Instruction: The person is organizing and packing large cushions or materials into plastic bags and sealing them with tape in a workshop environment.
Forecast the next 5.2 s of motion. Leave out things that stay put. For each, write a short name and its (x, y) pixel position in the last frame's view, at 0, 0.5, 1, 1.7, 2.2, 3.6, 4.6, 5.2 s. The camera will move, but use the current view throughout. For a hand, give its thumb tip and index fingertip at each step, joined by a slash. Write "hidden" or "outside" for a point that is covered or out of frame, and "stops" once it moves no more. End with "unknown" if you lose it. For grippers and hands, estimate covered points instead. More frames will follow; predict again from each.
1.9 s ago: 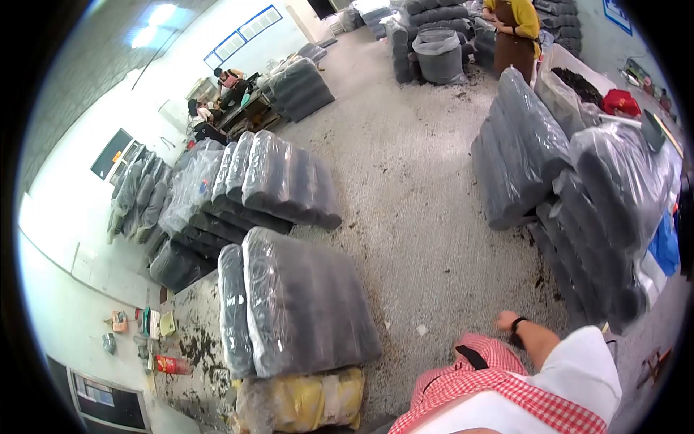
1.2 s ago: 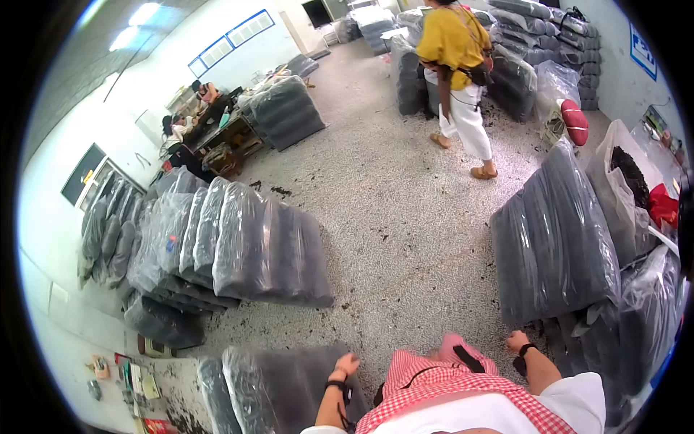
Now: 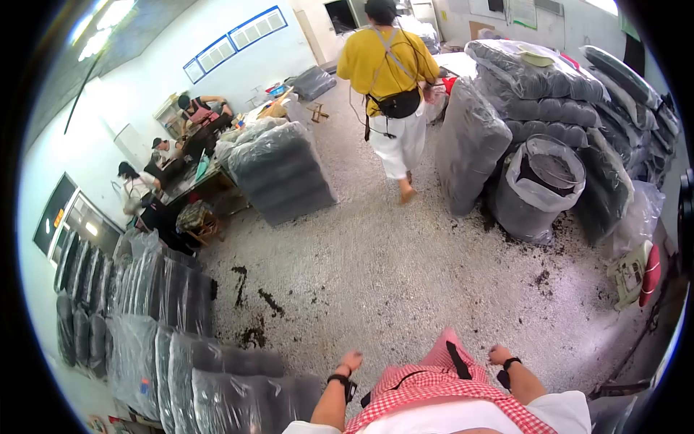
left hand: (362, 355)/(360, 355) (368, 234)/(365, 236) (350, 187)/(350, 190) (342, 107)/(342, 111) (327, 96)/(327, 97) (328, 62)/(328, 63) (328, 54)/(329, 55) (342, 53)/(341, 54)
right hand: (490, 352)/(490, 355) (460, 219)/(462, 225) (416, 144)/(418, 147) (389, 91)/(390, 93) (364, 73)/(366, 74) (353, 57)/(353, 58) (336, 45)/(337, 44) (343, 51)/(343, 50)

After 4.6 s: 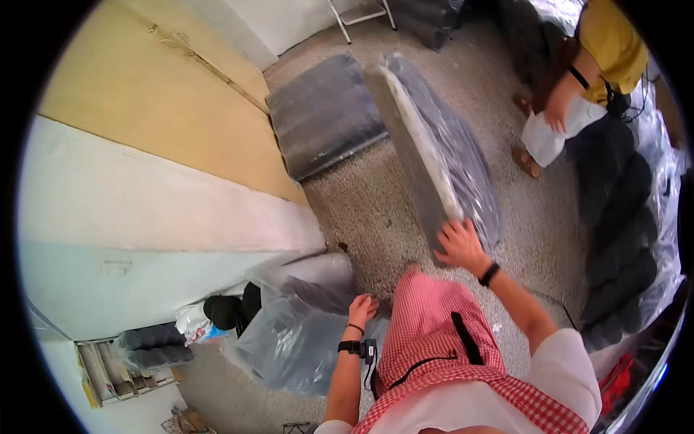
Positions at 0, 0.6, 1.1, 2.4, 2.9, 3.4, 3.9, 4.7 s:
plastic-wrapped pack of dark rolls with white taped seam: (439, 157) (445, 171) (436, 147) (411, 105) (446, 140) hidden hidden (554, 214)
plastic-wrapped pack of dark grey rolls: (325, 115) (325, 115) (325, 115) (325, 115) (325, 115) hidden hidden (385, 138)
left hand: (370, 295)/(370, 292) (434, 218)/(428, 220) (445, 182)/(443, 186) (292, 141)/(292, 141) (352, 127)/(352, 127) unknown
right hand: (440, 250)/(445, 235) (465, 255)/(472, 256) (447, 201)/(463, 191) (478, 110)/(483, 121) (490, 121)/(498, 136) unknown

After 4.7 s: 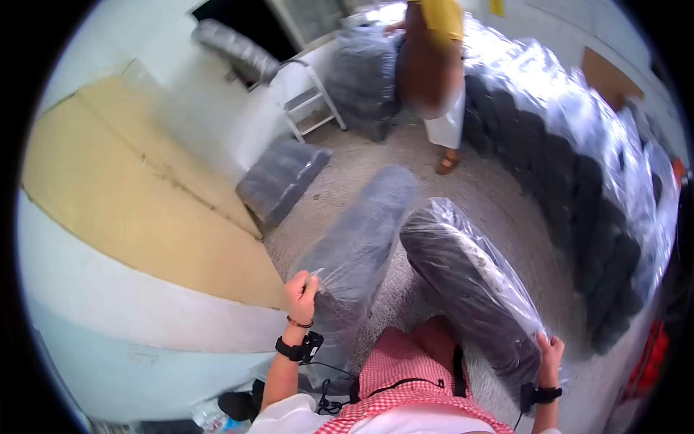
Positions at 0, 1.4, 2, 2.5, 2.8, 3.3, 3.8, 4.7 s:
plastic-wrapped pack of dark grey rolls: (349, 260) outside outside hidden hidden hidden hidden hidden

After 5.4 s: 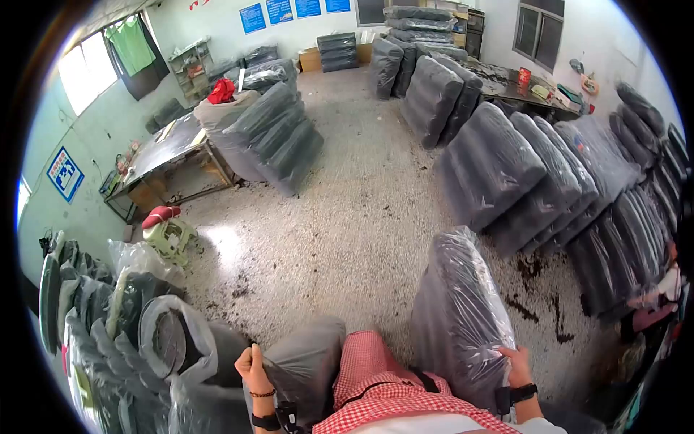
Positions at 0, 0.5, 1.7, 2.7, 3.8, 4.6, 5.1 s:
plastic-wrapped pack of dark rolls with white taped seam: (461, 315) (430, 164) (373, 59) (356, 44) (355, 39) stops
plastic-wrapped pack of dark grey rolls: (304, 363) (322, 156) (336, 57) (326, 42) (325, 43) (324, 44) (341, 24)
left hand: (256, 343)/(255, 364) (297, 145)/(294, 153) (324, 53)/(324, 54) (316, 39)/(317, 40) (308, 48)/(304, 48) (294, 50)/(292, 53) (325, 20)/(324, 21)
right hand: (504, 349)/(505, 344) (457, 166)/(460, 168) (382, 53)/(382, 54) (363, 38)/(365, 39) (333, 38)/(335, 40) (342, 37)/(344, 39) (362, 29)/(361, 31)

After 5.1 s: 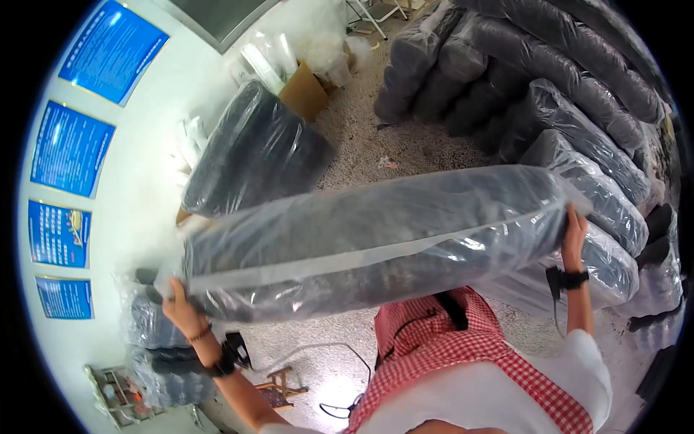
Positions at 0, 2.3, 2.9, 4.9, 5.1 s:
left hand: (172, 275)/(184, 287) (394, 162)/(393, 163) (528, 350)/(530, 347) unknown
right hand: (572, 201)/(564, 210) (350, 318)/(349, 320) (406, 385)/(402, 384) unknown

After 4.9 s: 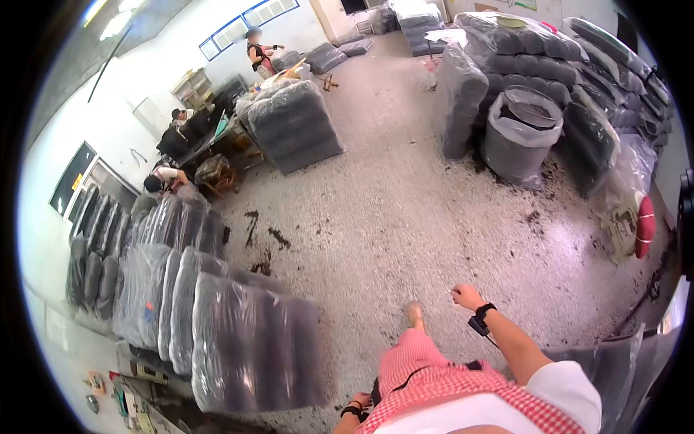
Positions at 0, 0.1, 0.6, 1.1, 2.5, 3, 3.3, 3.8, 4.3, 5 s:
left hand: (367, 391)/(368, 389) (347, 354)/(346, 355) (352, 158)/(351, 161) (340, 138)/(339, 141) (340, 53)/(339, 54) (337, 49)/(337, 51) (336, 54)/(337, 54) (336, 38)/(336, 40) stops
right hand: (454, 293)/(457, 295) (455, 276)/(458, 281) (458, 189)/(461, 192) (365, 40)/(365, 38) (347, 7)/(343, 3) (344, 5)/(343, 5) (341, 22)/(341, 21) (361, 31)/(362, 32) (347, 31)/(348, 31) (334, 51)/(335, 51)

